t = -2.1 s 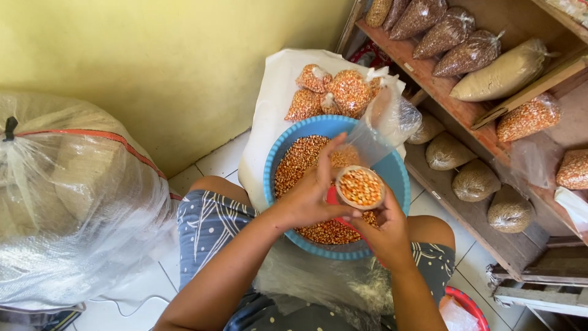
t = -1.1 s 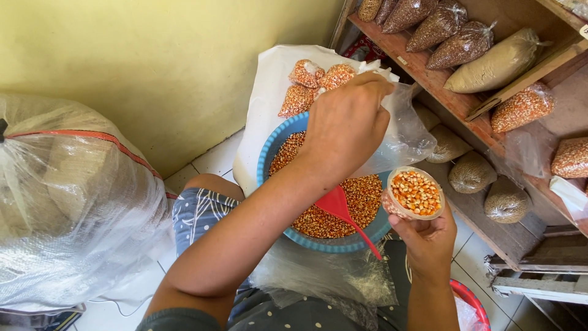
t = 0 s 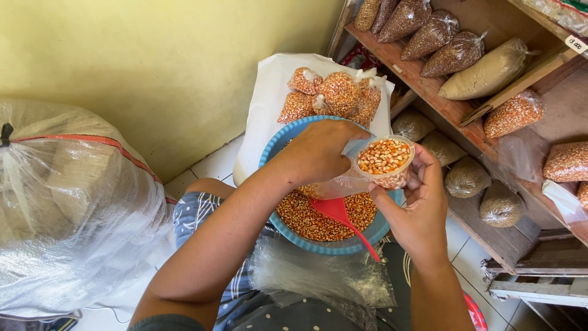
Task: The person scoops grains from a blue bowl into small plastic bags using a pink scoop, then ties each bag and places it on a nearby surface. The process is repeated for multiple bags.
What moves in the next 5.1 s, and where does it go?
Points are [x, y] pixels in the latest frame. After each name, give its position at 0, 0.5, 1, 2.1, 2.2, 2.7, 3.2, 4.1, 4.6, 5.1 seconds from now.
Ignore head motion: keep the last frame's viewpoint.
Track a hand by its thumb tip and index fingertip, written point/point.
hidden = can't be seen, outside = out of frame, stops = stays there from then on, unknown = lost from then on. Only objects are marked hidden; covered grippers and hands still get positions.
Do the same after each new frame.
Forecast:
small clear plastic cup: [385, 161] [386, 158] [386, 157] [386, 156] [385, 155] [386, 155] [383, 154] [373, 147] [385, 145] [380, 200]
open clear plastic bag: [340, 177] [337, 178] [335, 178] [336, 178] [336, 178] [336, 178] [335, 179] [330, 178] [332, 174] [332, 150]
left hand: [343, 158]/[365, 136] [344, 156]/[362, 135] [346, 154]/[363, 132] [345, 154]/[362, 133] [345, 155]/[362, 133] [346, 156]/[363, 135] [345, 154]/[361, 133] [339, 154]/[361, 150] [343, 152]/[371, 134] [347, 115]/[350, 83]
right hand: [372, 189]/[410, 149] [376, 182]/[416, 147] [378, 179]/[421, 144] [374, 178]/[416, 140] [373, 177]/[407, 142] [375, 177]/[416, 141] [373, 177]/[411, 138] [371, 173]/[389, 129] [372, 172]/[405, 127] [380, 208]/[379, 200]

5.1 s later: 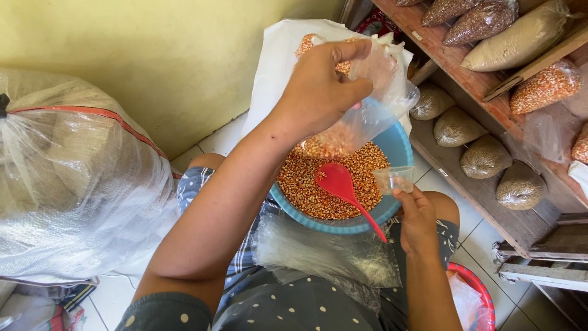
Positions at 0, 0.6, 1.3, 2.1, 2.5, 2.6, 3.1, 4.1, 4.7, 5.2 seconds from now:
small clear plastic cup: [394, 180] [425, 171] [423, 171] [435, 169] [403, 164] [399, 166] [351, 169] [329, 161] stops
open clear plastic bag: [345, 124] [266, 116] [205, 172] [259, 165] [263, 161] [269, 162] stops
pink plastic scoop: [338, 182] [338, 182] [338, 182] [338, 182] [338, 182] [338, 182] [354, 180] [372, 135] [353, 149] [350, 154]
left hand: [363, 83]/[369, 46] [242, 93]/[276, 52] [199, 125]/[233, 120] [254, 127]/[285, 124] [257, 131]/[274, 119] [283, 138]/[290, 114] [360, 188]/[346, 148] [330, 179]/[321, 139] stops
right hand: [394, 189]/[393, 180] [432, 181]/[426, 174] [432, 182]/[424, 174] [437, 182]/[440, 189] [390, 187]/[407, 157] [380, 189]/[404, 157] [361, 199]/[382, 169] [389, 168]/[389, 154] [376, 181]/[377, 164] [365, 174]/[361, 163]

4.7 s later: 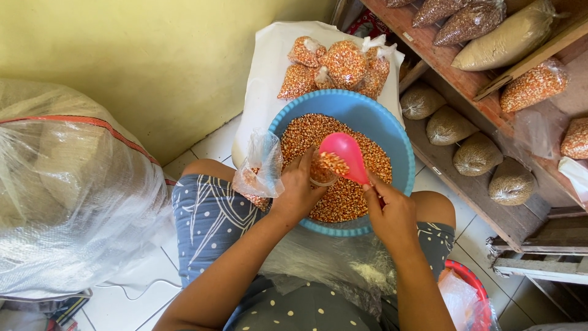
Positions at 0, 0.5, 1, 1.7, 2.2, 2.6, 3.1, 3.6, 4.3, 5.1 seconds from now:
pink plastic scoop: [345, 156] [342, 160] [347, 157] [362, 154] [355, 155] [351, 158] [365, 154] [342, 181] [358, 155] [359, 152]
right hand: [369, 187]/[369, 170] [358, 179]/[354, 169] [369, 190]/[370, 170] [379, 182]/[380, 170] [376, 189]/[377, 169] [360, 180]/[359, 168] [385, 189]/[385, 169] [358, 194]/[351, 187] [380, 186]/[380, 168] [381, 186]/[382, 167]

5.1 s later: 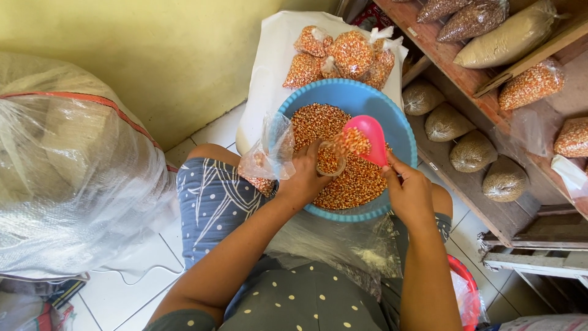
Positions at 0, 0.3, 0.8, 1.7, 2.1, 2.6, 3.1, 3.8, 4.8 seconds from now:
pink plastic scoop: [366, 139] [362, 143] [354, 158] [348, 182] [377, 152] [362, 145] [359, 156] [364, 143] [361, 154]
right hand: [387, 172]/[388, 154] [380, 174]/[381, 156] [366, 174]/[361, 167] [359, 191]/[351, 191] [398, 184]/[395, 166] [385, 176]/[384, 158] [372, 176]/[368, 163] [384, 171]/[385, 155] [380, 190]/[381, 164]

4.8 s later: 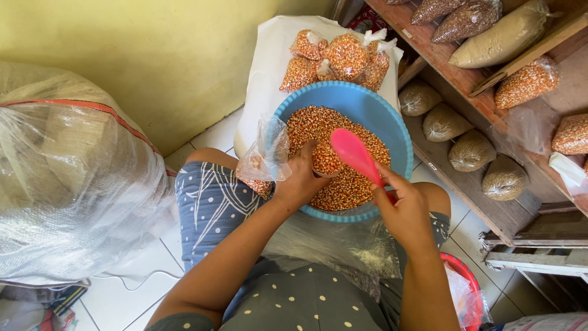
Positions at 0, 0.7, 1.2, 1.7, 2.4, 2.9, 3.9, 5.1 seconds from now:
small clear plastic cup: [326, 160] [327, 163] [329, 164] [328, 165] [328, 163] [349, 180] [290, 139] [286, 139]
pink plastic scoop: [353, 153] [350, 147] [342, 150] [350, 151] [356, 150] [339, 154] stops
left hand: [333, 179]/[317, 143] [341, 179]/[312, 119] [340, 178]/[318, 116] [340, 175]/[317, 114] [335, 179]/[318, 120] [355, 208]/[339, 138] [259, 136]/[258, 135] [251, 159]/[256, 120]
right hand: [376, 189]/[376, 163] [367, 182]/[370, 157] [357, 184]/[360, 161] [368, 186]/[373, 162] [374, 184]/[379, 163] [338, 202]/[361, 156] [280, 171]/[301, 117] [280, 167]/[303, 122]

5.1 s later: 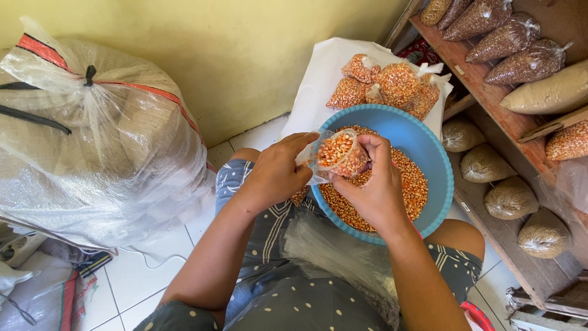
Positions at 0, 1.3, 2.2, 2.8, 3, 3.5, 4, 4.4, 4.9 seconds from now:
right hand: [332, 178]/[362, 140] [330, 175]/[361, 131] [329, 176]/[363, 127] [329, 175]/[365, 124] [331, 174]/[365, 123] [331, 175]/[357, 127] [329, 174]/[353, 132] [328, 173]/[350, 130] [328, 170]/[354, 128]

